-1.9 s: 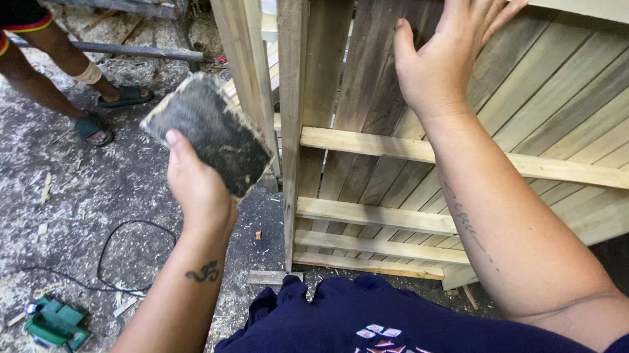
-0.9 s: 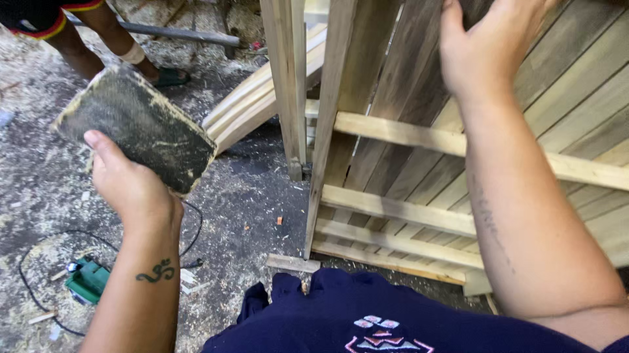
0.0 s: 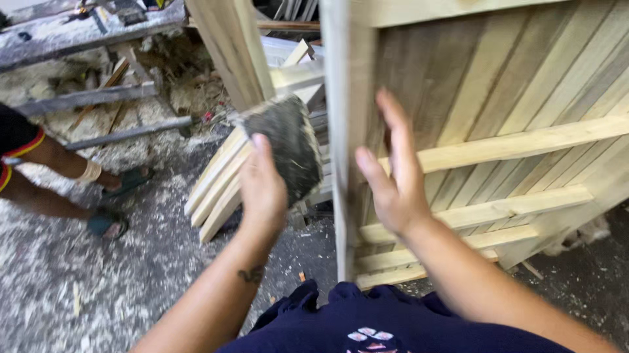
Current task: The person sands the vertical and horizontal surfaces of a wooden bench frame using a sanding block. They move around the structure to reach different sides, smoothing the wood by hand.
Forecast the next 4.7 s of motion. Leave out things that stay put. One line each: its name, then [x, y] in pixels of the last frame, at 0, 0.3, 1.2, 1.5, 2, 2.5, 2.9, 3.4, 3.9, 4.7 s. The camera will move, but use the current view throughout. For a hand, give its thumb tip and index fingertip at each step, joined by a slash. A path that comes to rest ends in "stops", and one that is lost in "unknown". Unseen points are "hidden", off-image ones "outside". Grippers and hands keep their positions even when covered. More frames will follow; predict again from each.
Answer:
dark worn sanding pad: [283, 147] [275, 114] [317, 157] [313, 138] [326, 151] [323, 159] [330, 145] [326, 181] [325, 180] [330, 122]
slatted wooden bench frame: [482, 149] [463, 134] [440, 136] [442, 134] [442, 140] [439, 141] [443, 139] [441, 133] [438, 135] [445, 129]
left hand: [255, 135]/[279, 135] [265, 108]/[280, 106] [320, 157]/[340, 149] [314, 149]/[316, 121] [331, 169]/[334, 134] [336, 177]/[334, 139] [336, 169]/[334, 136] [328, 183]/[330, 161] [327, 174]/[336, 170] [326, 149]/[343, 148]
right hand: [363, 152]/[384, 99] [353, 152]/[367, 118] [349, 149]/[361, 115] [348, 151]/[358, 117] [363, 149]/[356, 115] [374, 150]/[352, 117] [371, 146]/[357, 117] [365, 143]/[360, 114] [361, 145]/[354, 111] [363, 146]/[361, 117]

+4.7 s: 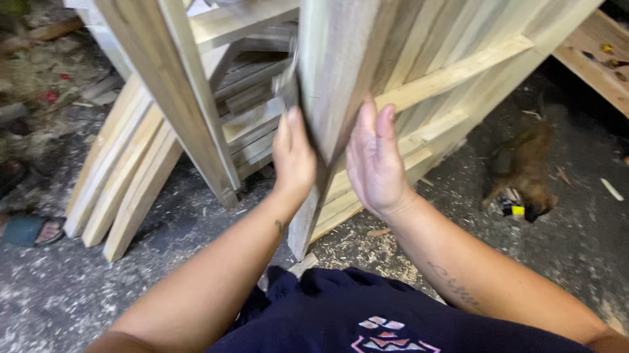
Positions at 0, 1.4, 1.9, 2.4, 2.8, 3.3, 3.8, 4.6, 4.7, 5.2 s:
dark worn sanding pad: [290, 90] [401, 110] [330, 155] [313, 173] [309, 212] [313, 209] [320, 213] [328, 186] [326, 194] [367, 211]
slatted wooden bench frame: [439, 80] [443, 89] [440, 85] [428, 93] [414, 108] [392, 105] [393, 104] [397, 95] [397, 97] [401, 94]
left hand: [293, 121]/[305, 118] [284, 50]/[275, 31] [310, 13]/[310, 4] [311, 19]/[308, 15] [320, 33]/[306, 13] [353, 75]/[271, 11] [350, 77]/[270, 15] [350, 75]/[266, 9] [350, 77]/[266, 9] [352, 79]/outside
right hand: [392, 105]/[349, 77] [401, 102]/[397, 84] [323, 152]/[350, 118] [302, 185]/[329, 151] [312, 200]/[329, 175] [307, 208]/[325, 192] [313, 205]/[311, 208] [320, 193]/[317, 192] [330, 187]/[324, 188] [386, 173]/[366, 172]

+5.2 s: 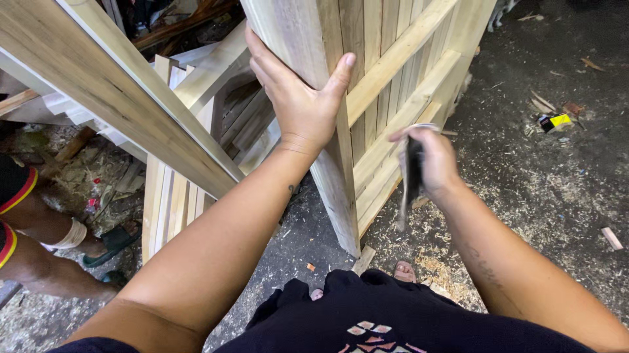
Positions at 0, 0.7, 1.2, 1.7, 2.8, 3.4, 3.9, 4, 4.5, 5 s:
dark worn sanding pad: [412, 175] [372, 185] [369, 179] [397, 194] [364, 182] [363, 158] [396, 163] [399, 165] [387, 171] [382, 152]
slatted wooden bench frame: [405, 51] [409, 37] [407, 36] [408, 34] [403, 40] [412, 45] [416, 44] [418, 41] [410, 32] [427, 20]
right hand: [415, 131]/[395, 139] [353, 131]/[352, 128] [367, 118]/[362, 118] [413, 159]/[403, 163] [356, 175]/[355, 181] [361, 165]/[357, 169] [405, 162]/[397, 161] [410, 152]/[402, 149] [364, 118]/[351, 118] [354, 116]/[353, 114]

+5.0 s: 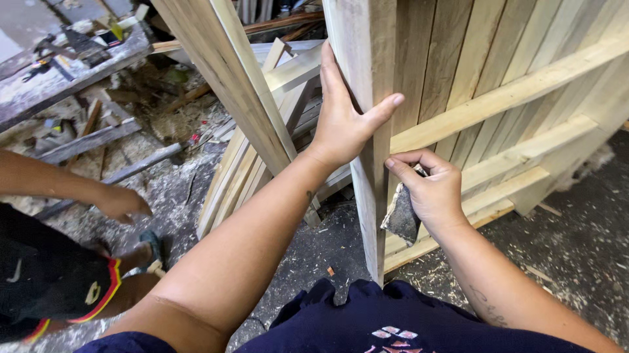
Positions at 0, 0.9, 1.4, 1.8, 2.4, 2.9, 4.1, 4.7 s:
dark worn sanding pad: [403, 211] [444, 236] [414, 224] [395, 225] [420, 263] [380, 193] [383, 192] [377, 189]
slatted wooden bench frame: [501, 98] [489, 117] [507, 109] [501, 114] [488, 124] [464, 129] [476, 119] [462, 121]
left hand: [399, 103]/[322, 40] [400, 105]/[325, 42] [395, 106]/[319, 42] [391, 108]/[314, 42] [395, 108]/[318, 46] [390, 108]/[307, 49] [385, 109]/[301, 47] [381, 106]/[301, 49]
right hand: [390, 163]/[392, 160] [441, 182]/[430, 200] [396, 177]/[397, 170] [385, 177]/[386, 176] [445, 242]/[441, 242] [371, 205]/[384, 181] [371, 197]/[372, 196] [377, 221]/[373, 212]

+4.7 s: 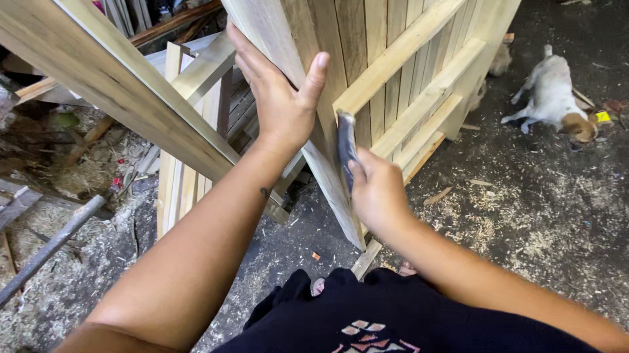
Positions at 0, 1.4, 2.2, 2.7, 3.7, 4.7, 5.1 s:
dark worn sanding pad: [346, 147] [352, 175] [349, 155] [415, 106] [395, 86] [391, 94] [393, 97]
slatted wooden bench frame: [403, 51] [399, 70] [408, 56] [446, 24] outside outside outside
left hand: [328, 62]/[227, 30] [327, 66]/[233, 38] [328, 64]/[231, 36] [327, 56]/[230, 24] [316, 44]/[242, 13] [318, 45]/[250, 19] [323, 45]/[255, 14]
right hand: [357, 175]/[350, 169] [352, 182]/[348, 159] [357, 174]/[350, 152] [422, 120]/[422, 95] [394, 97]/[371, 100] [393, 99]/[383, 102] [391, 94]/[372, 104]

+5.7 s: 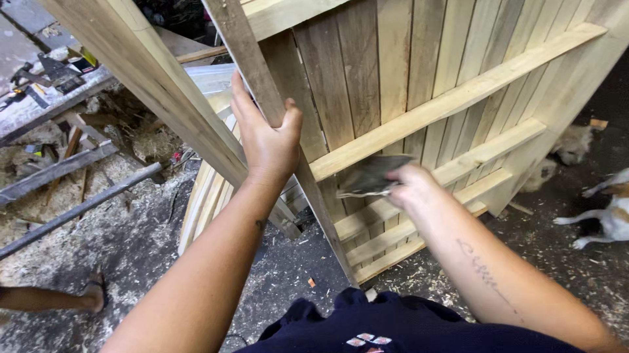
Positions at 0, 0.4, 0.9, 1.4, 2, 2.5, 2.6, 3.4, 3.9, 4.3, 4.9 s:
dark worn sanding pad: [371, 176] [441, 135] [469, 109] [477, 106] [443, 116] [436, 118] [427, 121] [513, 91] [513, 90] [521, 84] [530, 68]
slatted wooden bench frame: [457, 100] [456, 106] [445, 116] [451, 115] [459, 100] [460, 100] [457, 101] [454, 108] [454, 106] [451, 110] [454, 102]
left hand: [291, 104]/[231, 66] [295, 107]/[236, 71] [298, 111]/[240, 76] [299, 109]/[238, 79] [296, 105]/[231, 76] [289, 103]/[237, 75] [286, 106]/[244, 79] [283, 107]/[244, 85] [279, 106]/[251, 91] [278, 107]/[253, 91] [277, 107]/[255, 94]
right hand: [420, 136]/[413, 130] [478, 104]/[473, 93] [470, 109]/[475, 110] [500, 93]/[515, 90] [462, 132]/[452, 117] [445, 119]/[437, 119] [443, 141]/[430, 132] [502, 87]/[504, 87] [516, 82]/[521, 78] [517, 82]/[524, 73] [525, 88]/[536, 68]

